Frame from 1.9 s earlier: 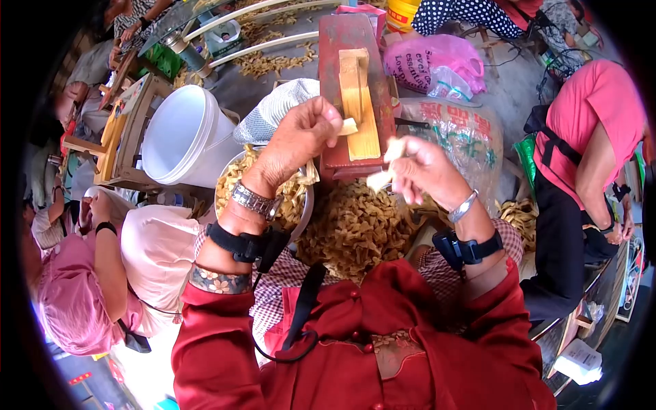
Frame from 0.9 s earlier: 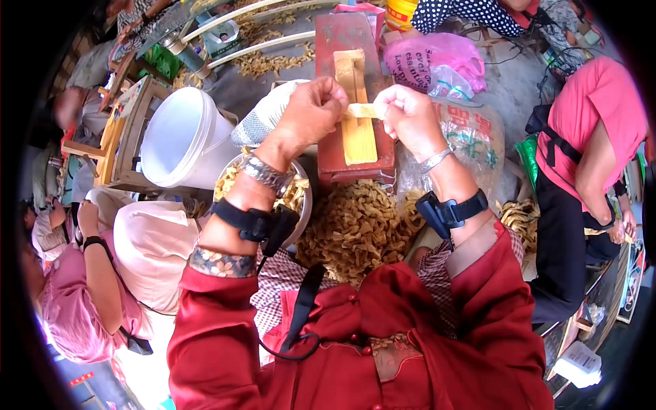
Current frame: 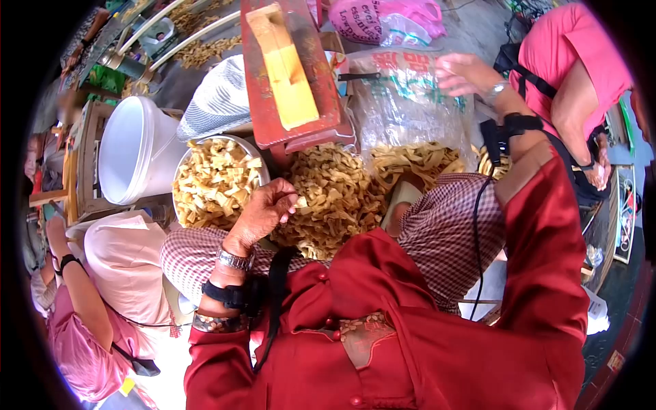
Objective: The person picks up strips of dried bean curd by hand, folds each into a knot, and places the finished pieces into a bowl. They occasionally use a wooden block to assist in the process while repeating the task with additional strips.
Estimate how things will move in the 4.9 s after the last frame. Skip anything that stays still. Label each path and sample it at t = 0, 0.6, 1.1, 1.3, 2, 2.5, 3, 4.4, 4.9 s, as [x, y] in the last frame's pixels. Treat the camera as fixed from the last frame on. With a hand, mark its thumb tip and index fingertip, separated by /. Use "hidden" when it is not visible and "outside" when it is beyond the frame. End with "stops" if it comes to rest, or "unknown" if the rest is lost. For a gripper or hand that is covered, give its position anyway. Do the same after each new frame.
short dried bean curd strip: [300, 203] [309, 201] [313, 200] [314, 201] hidden hidden hidden hidden hidden
long dried bean curd strip: hidden hidden [397, 178] [394, 181] [351, 209] [345, 226] [338, 230] [407, 169] [341, 211]
long dried bean curd strip: hidden hidden hidden [408, 191] [352, 188] [374, 206] [315, 236] [353, 203] [353, 203]
left hand: [295, 196]/[295, 199] [306, 197]/[308, 198] [309, 197]/[309, 196] [310, 199]/[311, 197] [315, 197]/[325, 202] [283, 306]/[290, 293] [256, 263]/[269, 255] [249, 205]/[250, 193] [317, 190]/[329, 198]
right hand: [444, 63]/[437, 62] [406, 179]/[407, 180] [382, 209]/[388, 208] [360, 220]/[367, 219] [271, 280]/[268, 282] [310, 225]/[304, 225] [412, 193]/[392, 202] [574, 135]/[562, 125] [350, 203]/[323, 207]

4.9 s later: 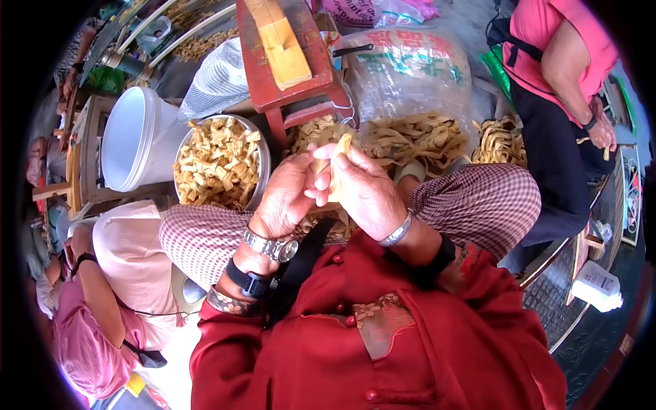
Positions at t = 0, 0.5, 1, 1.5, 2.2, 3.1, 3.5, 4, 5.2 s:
long dried bean curd strip: [339, 164] [329, 173] [319, 197] [296, 198] [317, 180] [330, 177] [339, 171] [335, 176] [317, 172]
left hand: [315, 148]/[328, 155] [320, 190]/[321, 190] [319, 191]/[318, 183] [291, 185]/[297, 160] [300, 161]/[326, 156] [320, 158]/[335, 187] [324, 158]/[340, 180] [327, 160]/[338, 184] [306, 161]/[319, 165]
right hand: [348, 151]/[321, 158] [330, 150]/[321, 160] [316, 176]/[314, 192] [303, 192]/[311, 187] [330, 152]/[321, 156] [388, 157]/[385, 145] [392, 163]/[383, 150] [397, 150]/[395, 141] [327, 177]/[330, 185]

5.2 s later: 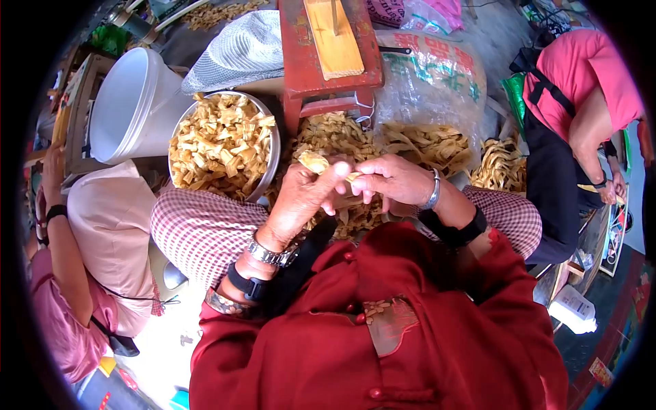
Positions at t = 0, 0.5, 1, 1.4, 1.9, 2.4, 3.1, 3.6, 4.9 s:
long dried bean curd strip: [346, 175] [351, 152] [393, 40] [390, 41] [285, 146] [359, 127] [345, 144] [370, 156] [354, 123]
left hand: [342, 165]/[348, 167] [307, 132]/[313, 134] outside outside [319, 168]/[315, 172] [357, 138]/[361, 130] [347, 120]/[343, 101] [377, 127]/[368, 106] [310, 77]/[333, 99]
right hand: [357, 183]/[354, 190] [372, 161]/[384, 173] [387, 12]/[389, 25] [381, 5]/[390, 17] [336, 142]/[335, 148] [373, 140]/[367, 129] [350, 139]/[343, 127] [368, 123]/[357, 116] [377, 140]/[382, 144]

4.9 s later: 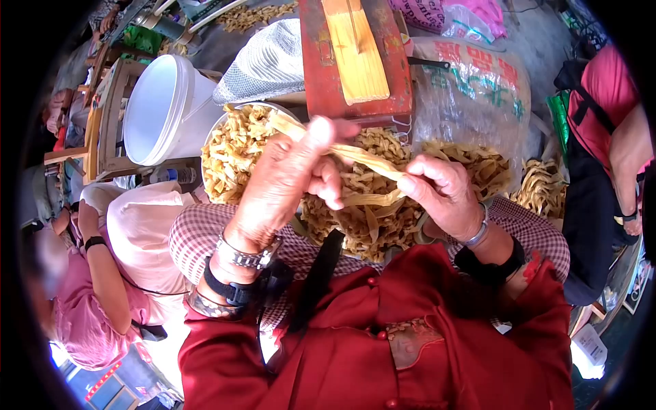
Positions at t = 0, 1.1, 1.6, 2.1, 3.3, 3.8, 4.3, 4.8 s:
long dried bean curd strip: [374, 164] [391, 112] [385, 38] [292, 236] [369, 161] [372, 171] [369, 129] [362, 148]
left hand: [320, 118]/[353, 134] [283, 68]/[294, 88] [327, 14]/[329, 27] [359, 188]/[368, 192] [368, 144]/[362, 79] [326, 106]/[392, 126] [310, 95]/[348, 111] [320, 119]/[324, 117]
right hand: [400, 182]/[407, 183] [425, 122]/[424, 139] [405, 40]/[417, 49] [327, 243]/[332, 236] [384, 137]/[375, 146] [384, 130]/[380, 107] [405, 130]/[403, 135] [388, 154]/[392, 160]

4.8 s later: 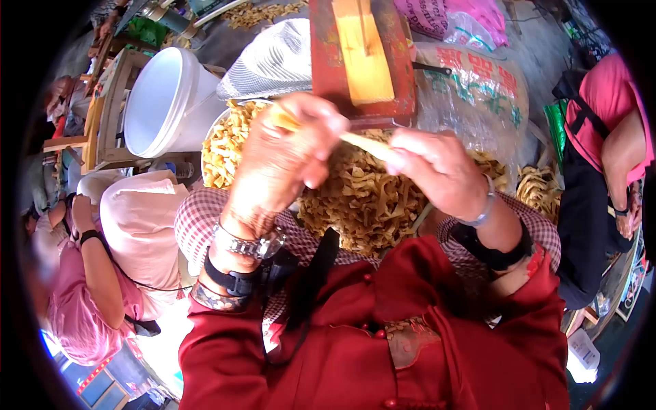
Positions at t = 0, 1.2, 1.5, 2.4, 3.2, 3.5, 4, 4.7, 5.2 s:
long dried bean curd strip: [369, 147] [379, 195] [389, 157] [371, 148] [374, 165] [384, 158] [367, 156] [389, 28] [373, 175]
left hand: [333, 117]/[335, 115] [382, 173]/[389, 192] [388, 157]/[395, 168] [369, 164]/[379, 91] [362, 122]/[401, 129] [295, 120]/[343, 139] [359, 134]/[356, 138] [350, 10]/[348, 20] [363, 170]/[372, 187]
right hand: [394, 153]/[396, 159] [313, 286]/[324, 270] [407, 132]/[394, 135] [395, 121]/[381, 133] [383, 135]/[389, 110] [413, 151]/[420, 154] [378, 167]/[378, 161] [425, 30]/[425, 37] [312, 248]/[319, 236]

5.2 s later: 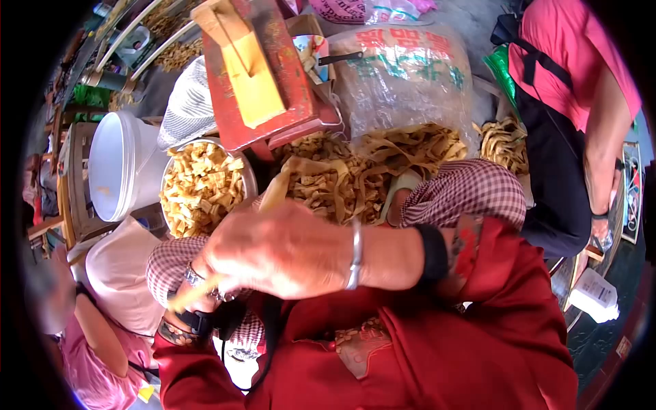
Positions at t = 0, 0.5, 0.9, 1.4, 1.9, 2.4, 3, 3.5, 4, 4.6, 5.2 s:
long dried bean curd strip: [277, 190] [263, 186] [224, 182] [236, 177] [254, 152] [248, 166] [265, 30] [202, 249] [272, 158] [229, 184] [226, 181]
left hand: [270, 187]/[291, 198] [253, 181]/[266, 186] [234, 175]/[221, 172] [254, 175]/[247, 126] [151, 153]/[200, 135] [219, 148]/[226, 154] [204, 35]/[204, 49] [258, 211]/[259, 202] [271, 182]/[278, 182] [215, 163]/[212, 151] [201, 155]/[245, 126]
right hand: [231, 274]/[233, 263] [267, 144]/[258, 151] [238, 174]/[260, 175] [252, 157]/[248, 155] [290, 131]/[307, 135] [263, 175]/[269, 163] [290, 20]/[300, 30] [226, 254]/[232, 230] [264, 150]/[262, 148] [233, 163]/[243, 159] [233, 157]/[237, 137]

